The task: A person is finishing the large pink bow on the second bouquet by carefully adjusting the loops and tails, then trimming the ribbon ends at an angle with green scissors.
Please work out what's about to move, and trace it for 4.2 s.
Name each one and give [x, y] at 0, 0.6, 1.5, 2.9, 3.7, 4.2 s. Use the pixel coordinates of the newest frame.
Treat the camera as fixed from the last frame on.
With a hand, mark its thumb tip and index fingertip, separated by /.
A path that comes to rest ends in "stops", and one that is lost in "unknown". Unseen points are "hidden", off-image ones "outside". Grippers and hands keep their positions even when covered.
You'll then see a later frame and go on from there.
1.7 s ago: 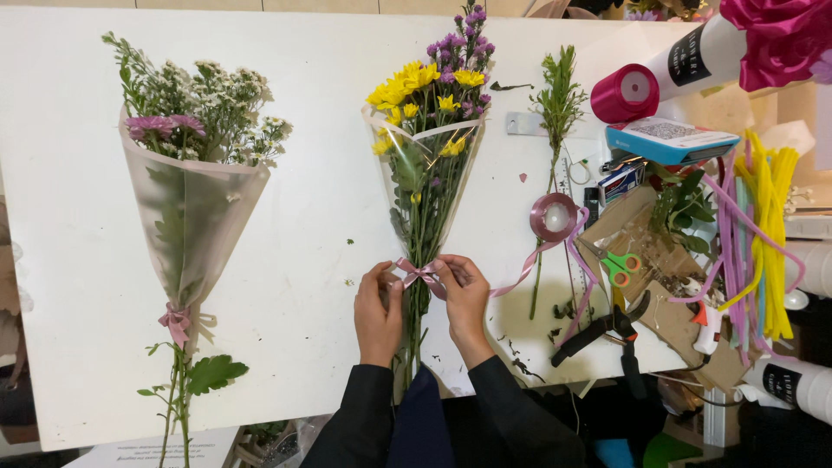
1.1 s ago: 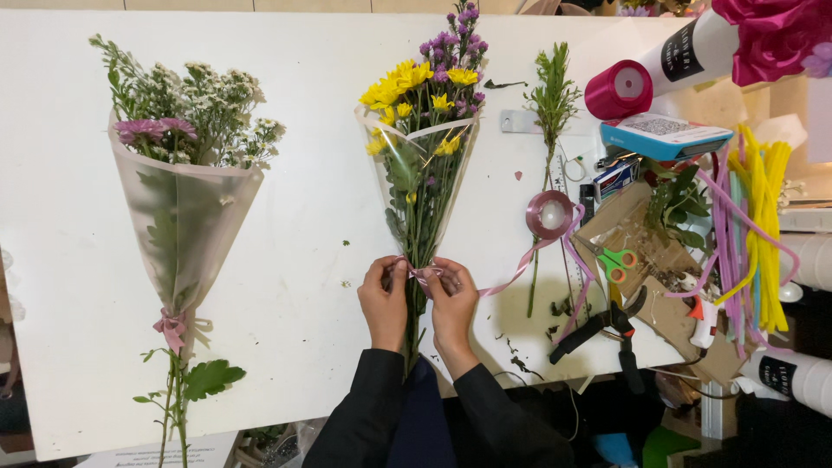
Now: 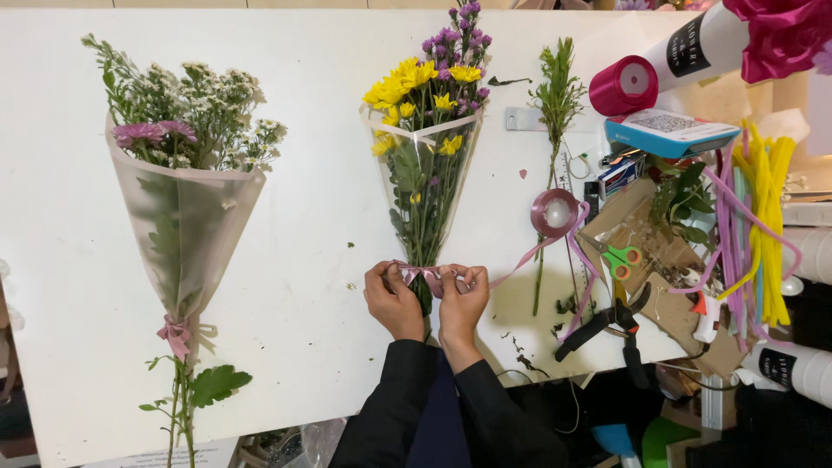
left hand: [389, 264]/[391, 266] [401, 264]/[398, 267] [449, 281]/[398, 264] [428, 283]/[417, 273] [432, 286]/[402, 264] [428, 285]/[405, 261]
right hand: [447, 268]/[465, 283] [447, 262]/[466, 249] [427, 136]/[423, 142] [400, 155]/[416, 162] [419, 155]/[419, 151] [405, 151]/[415, 153]

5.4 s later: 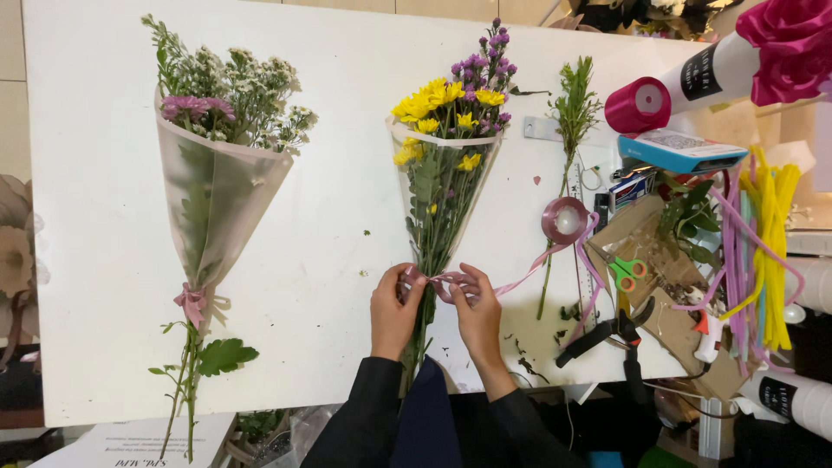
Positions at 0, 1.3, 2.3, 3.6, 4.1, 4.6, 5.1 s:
left hand: [424, 277]/[415, 267] [348, 311]/[354, 297] [408, 264]/[406, 266] [406, 258]/[402, 257] [397, 256]/[397, 258] stops
right hand: [453, 289]/[463, 266] [458, 300]/[460, 286] [441, 293]/[443, 298] [456, 269]/[454, 262] [457, 268]/[455, 265] [459, 268]/[457, 265] [450, 272]/[458, 259]

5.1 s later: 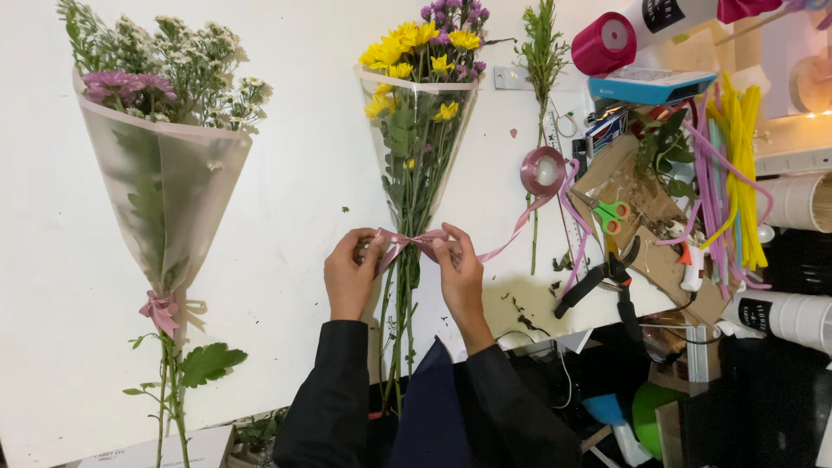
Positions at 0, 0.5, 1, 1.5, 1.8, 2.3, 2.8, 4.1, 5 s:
left hand: [379, 238]/[376, 236] [364, 274]/[351, 257] [431, 277]/[438, 269] [425, 285]/[407, 271] [410, 256]/[410, 244] [413, 245]/[414, 244] [415, 246]/[413, 245] [378, 243]/[366, 233] [402, 276]/[389, 261]
right hand: [438, 241]/[443, 227] [449, 277]/[450, 273] [454, 280]/[450, 276] [445, 283]/[442, 283] [442, 289]/[441, 288] [444, 294]/[444, 295] [444, 299]/[444, 300] [439, 239]/[439, 239] [433, 280]/[439, 282]

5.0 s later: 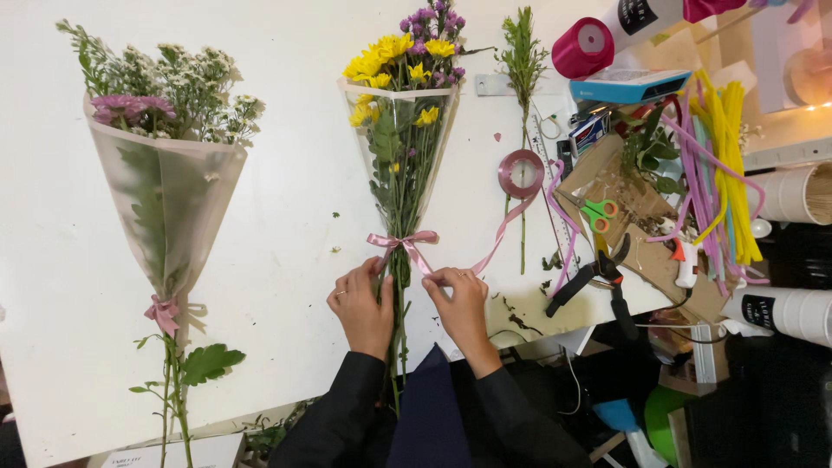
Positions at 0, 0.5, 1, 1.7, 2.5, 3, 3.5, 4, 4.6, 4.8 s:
left hand: [391, 276]/[378, 262] [379, 273]/[364, 252] [411, 256]/[370, 233] [407, 246]/[385, 222] [412, 246]/[397, 226] [399, 223]/[402, 228] [409, 207]/[398, 220] [408, 207]/[396, 219] [409, 214]/[397, 224] [410, 218]/[404, 220]
right hand: [422, 280]/[428, 281] [429, 288]/[426, 282] [442, 225]/[448, 206] [393, 100]/[400, 110] [396, 97]/[403, 106] [402, 96]/[409, 104] [403, 100]/[406, 112] [394, 96]/[396, 103] [393, 94]/[398, 104] [392, 85]/[398, 105]

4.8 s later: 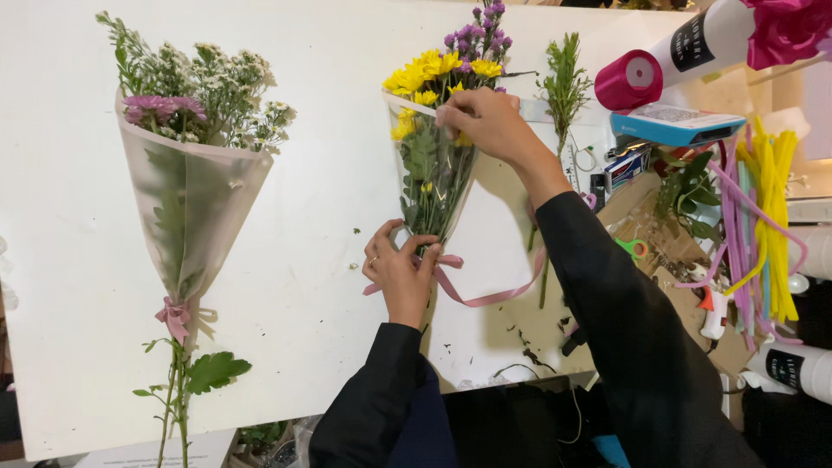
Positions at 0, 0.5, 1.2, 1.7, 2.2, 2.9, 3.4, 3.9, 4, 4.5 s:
left hand: [438, 244]/[431, 245] [435, 253]/[413, 244] [418, 259]/[405, 250] [429, 255]/[418, 245] [444, 261]/[426, 247] [425, 263]/[417, 252] [428, 265]/[418, 260] [423, 260]/[411, 254] stops
right hand: [437, 109]/[440, 129] [455, 121]/[459, 94] [437, 262]/[443, 256] [439, 263]/[440, 255] [440, 260]/[438, 254] [443, 262]/[442, 257] [450, 270]/[446, 261] [445, 278]/[446, 263] [452, 272]/[452, 260] [453, 264]/[456, 258]

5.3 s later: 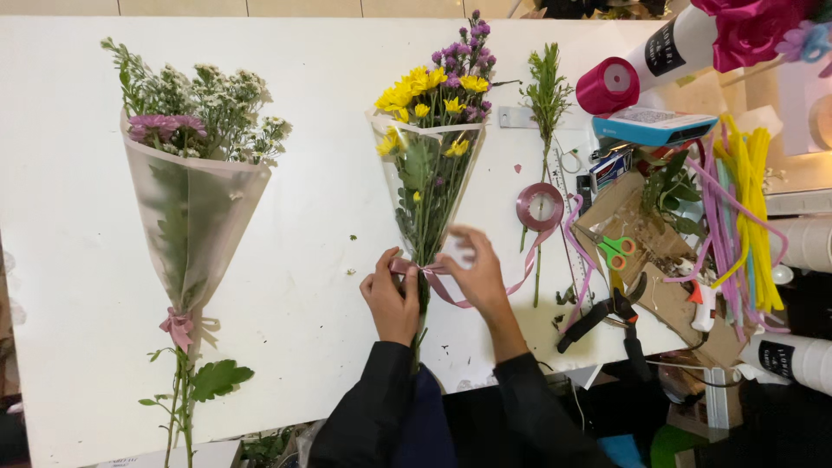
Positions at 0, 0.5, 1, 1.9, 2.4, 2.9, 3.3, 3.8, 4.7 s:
left hand: [415, 270]/[398, 254] [433, 277]/[405, 253] [433, 272]/[419, 252] [430, 246]/[425, 253] [428, 246]/[419, 244] stops
right hand: [439, 258]/[450, 228] [427, 128]/[432, 145] [436, 124]/[434, 134] [431, 128]/[431, 134] [430, 132]/[426, 133] [444, 122]/[443, 120] [417, 127]/[448, 146] [432, 126]/[427, 134] [440, 133]/[438, 136]

